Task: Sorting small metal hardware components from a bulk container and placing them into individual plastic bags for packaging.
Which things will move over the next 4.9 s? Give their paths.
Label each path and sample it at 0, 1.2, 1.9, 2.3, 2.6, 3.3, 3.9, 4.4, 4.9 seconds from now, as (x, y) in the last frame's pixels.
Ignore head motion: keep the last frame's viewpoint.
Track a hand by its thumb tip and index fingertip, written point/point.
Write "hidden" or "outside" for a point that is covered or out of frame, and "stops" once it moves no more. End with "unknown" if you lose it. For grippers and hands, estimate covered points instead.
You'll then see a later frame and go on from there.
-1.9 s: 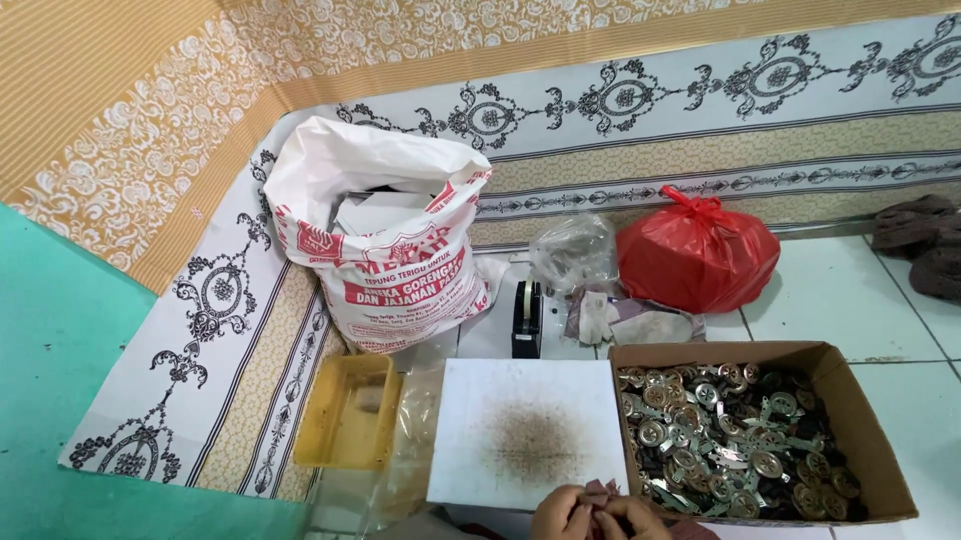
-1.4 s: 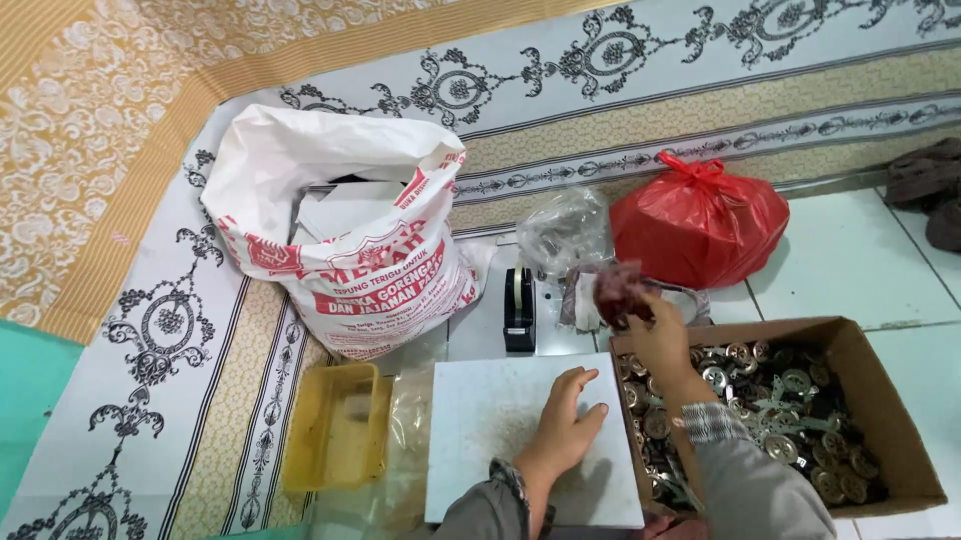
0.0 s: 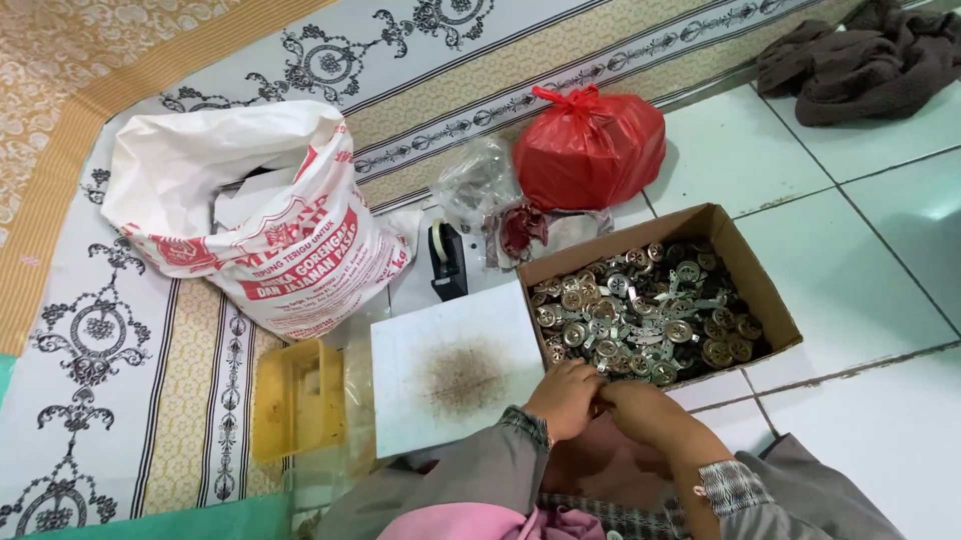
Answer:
small flat metal plate: hidden hidden hidden hidden hidden hidden (575, 363) (479, 387) (488, 381)
small flat metal plate: hidden hidden hidden hidden hidden hidden (605, 337) (483, 385) (496, 379)
left hand: (600, 402)/(603, 385) (590, 393)/(585, 395) (590, 397)/(585, 399) (590, 375)/(594, 364) (584, 377)/(583, 368) (583, 365)/(582, 370) (571, 372)/(573, 364) (476, 392)/(477, 383) (488, 384)/(488, 386)
right hand: (619, 411)/(599, 405) (620, 340)/(627, 331) (611, 332)/(607, 325) (606, 341)/(605, 325) (601, 343)/(602, 330) (614, 336)/(608, 320) (611, 356)/(602, 337) (494, 388)/(489, 382) (501, 383)/(502, 378)

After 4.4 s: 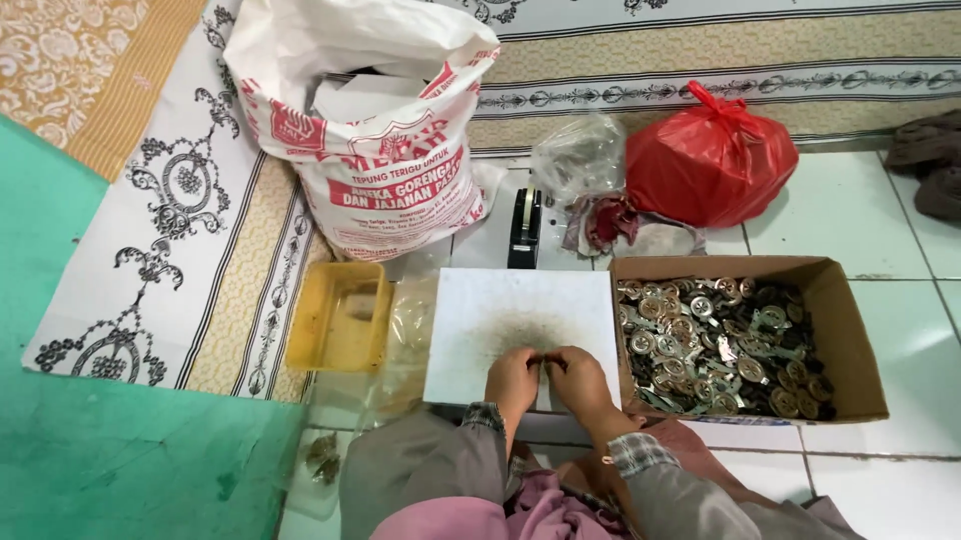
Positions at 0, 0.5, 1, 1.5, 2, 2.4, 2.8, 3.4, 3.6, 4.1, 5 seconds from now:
small flat metal plate: hidden hidden hidden hidden hidden hidden (663, 353) (625, 383) (621, 403) (586, 404) (568, 404)
left hand: (535, 363)/(536, 355) (555, 358)/(552, 361) (659, 359)/(659, 359) (642, 359)/(638, 359) (645, 364)/(644, 362) (647, 363)/(647, 361) (672, 360)/(669, 359) (631, 396)/(629, 386) (618, 412)/(620, 408) (581, 414)/(582, 410) (563, 410)/(563, 403)
right hand: (553, 365)/(548, 357) (562, 362)/(562, 357) (692, 374)/(685, 371) (687, 380)/(674, 377) (682, 374)/(671, 370) (685, 367)/(677, 365) (686, 353)/(678, 355) (671, 368)/(665, 365) (668, 381)/(661, 374) (678, 380)/(677, 372) (658, 359)/(664, 357)

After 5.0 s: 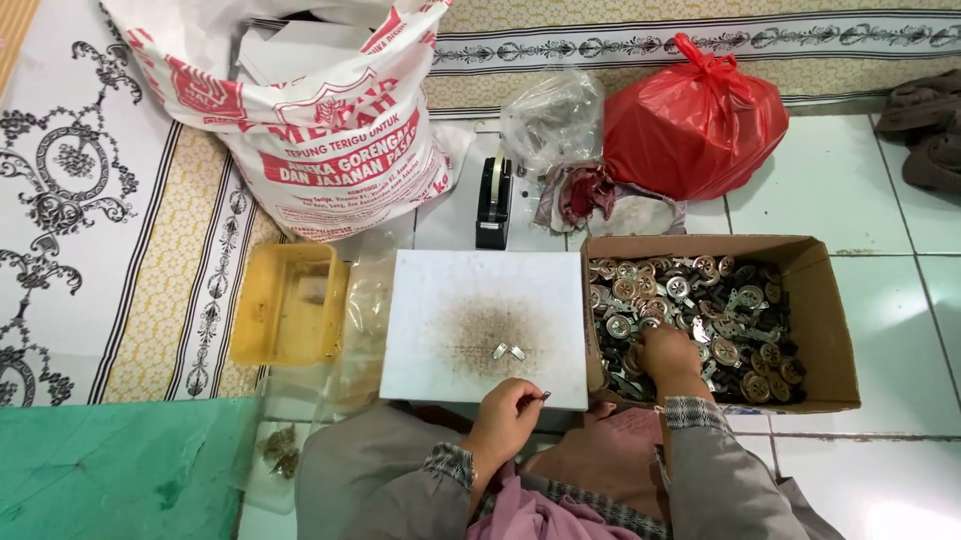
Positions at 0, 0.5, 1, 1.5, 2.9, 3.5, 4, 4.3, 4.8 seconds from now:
small flat metal plate: (544, 396) (573, 384) (513, 348) hidden (503, 356) stops
small flat metal plate: hidden (623, 338) (530, 349) (522, 360) stops
left hand: (537, 406)/(538, 399) (570, 390)/(569, 388) (509, 348)/(513, 347) (525, 338)/(525, 330) (611, 361)/(605, 369) (635, 340)/(635, 324) (648, 333)/(636, 336) (646, 337)/(635, 339) (600, 379)/(594, 379)
right hand: (640, 347)/(647, 343) (629, 349)/(632, 347) (541, 349)/(536, 344) (630, 344)/(625, 331) (634, 339)/(637, 331) (647, 345)/(641, 338) (644, 341)/(643, 331) (638, 347)/(643, 338) (616, 353)/(617, 344)

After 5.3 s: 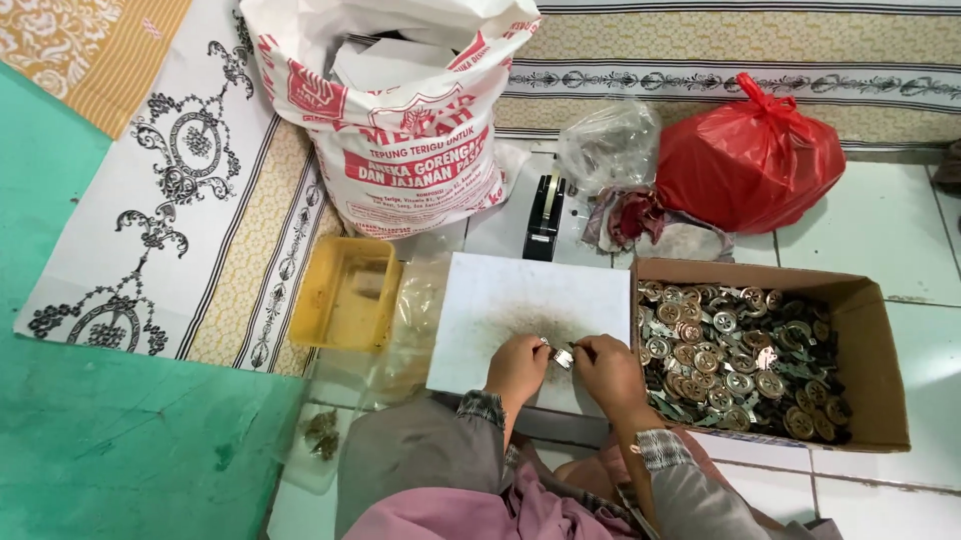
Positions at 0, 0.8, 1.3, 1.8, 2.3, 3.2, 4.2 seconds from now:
small flat metal plate: (545, 343) (577, 326) stops
small flat metal plate: (572, 347) (598, 334) stops
left hand: (545, 349)/(542, 353) (654, 351)/(647, 344) (698, 384)/(697, 379) (676, 371)/(685, 359) (676, 376)/(687, 367) (670, 376)/(679, 368) (697, 361)/(693, 359)
right hand: (579, 350)/(580, 345) (695, 360)/(689, 349) (775, 383)/(758, 375) (713, 389)/(713, 377) (708, 390)/(711, 382) (698, 377)/(701, 379) (706, 374)/(702, 364)

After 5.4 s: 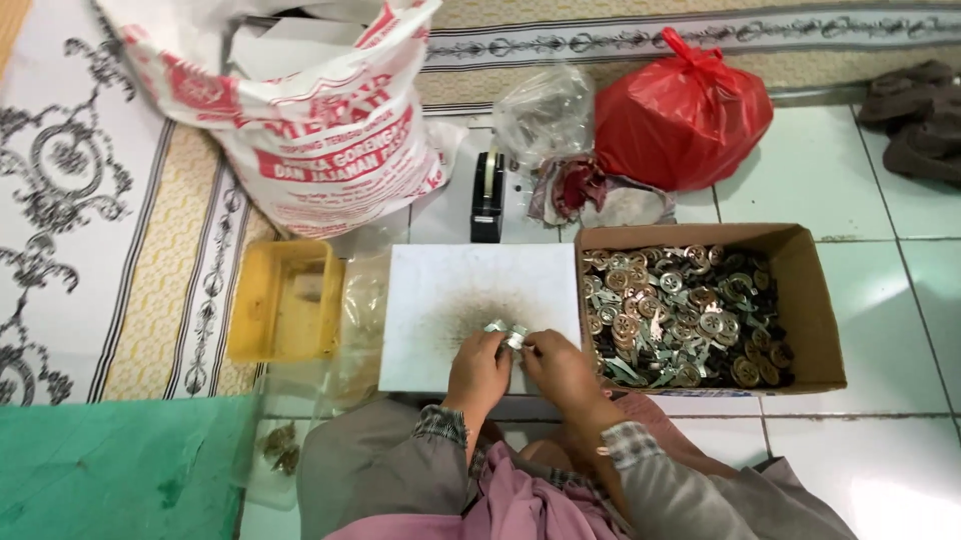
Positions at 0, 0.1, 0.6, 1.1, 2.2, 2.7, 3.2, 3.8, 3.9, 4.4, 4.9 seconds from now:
small flat metal plate: (514, 342) (511, 345) (498, 360) stops
small flat metal plate: hidden hidden hidden hidden (656, 335) (610, 379) (553, 391) (505, 335) (501, 324) (499, 297) (495, 303)
left hand: (507, 349)/(504, 338) (535, 346)/(534, 332) (632, 345)/(628, 347) (623, 351)/(620, 356) (651, 344)/(648, 334) (607, 395)/(603, 395) (545, 404)/(550, 403) (498, 343)/(500, 337) (489, 328)/(494, 319) (492, 300)/(494, 297) (484, 298)/(488, 295)
right hand: (525, 349)/(525, 341) (565, 342)/(567, 331) (674, 355)/(664, 351) (662, 361)/(649, 350) (662, 345)/(664, 339) (624, 384)/(612, 373) (567, 389)/(557, 391) (517, 335)/(509, 339) (510, 319)/(502, 326) (497, 306)/(506, 305) (506, 310)/(509, 310)

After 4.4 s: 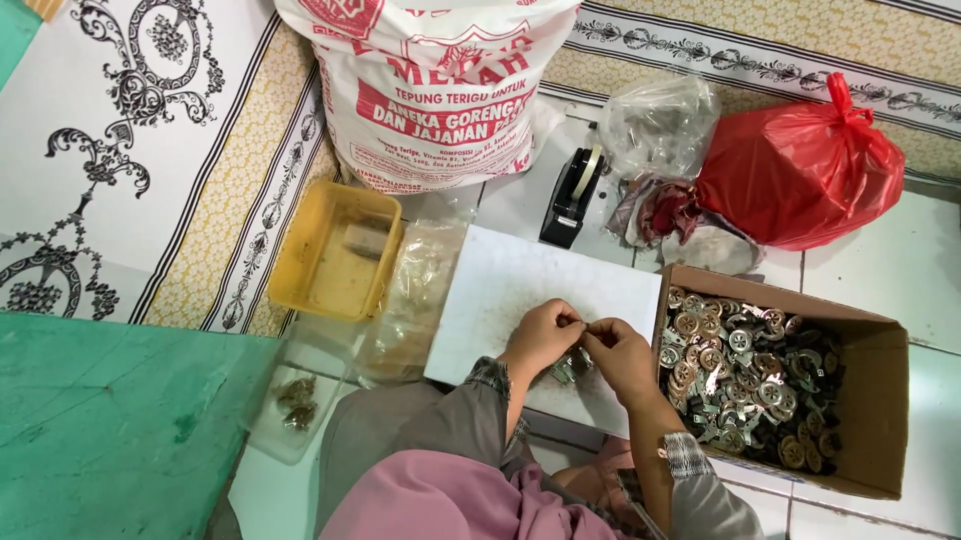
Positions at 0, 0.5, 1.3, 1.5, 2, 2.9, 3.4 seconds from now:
small flat metal plate: (586, 326) (578, 330) (587, 351) stops
left hand: (580, 327)/(579, 323) (572, 323)/(573, 318) (718, 425)/(718, 419) (733, 430)/(730, 432) (696, 444)/(696, 434) (712, 448)/(705, 445) (667, 473)/(677, 473)
right hand: (581, 334)/(589, 335) (588, 341)/(587, 340) (756, 426)/(743, 414) (730, 440)/(716, 425) (727, 459)/(719, 455) (736, 448)/(734, 441) (693, 455)/(687, 444)

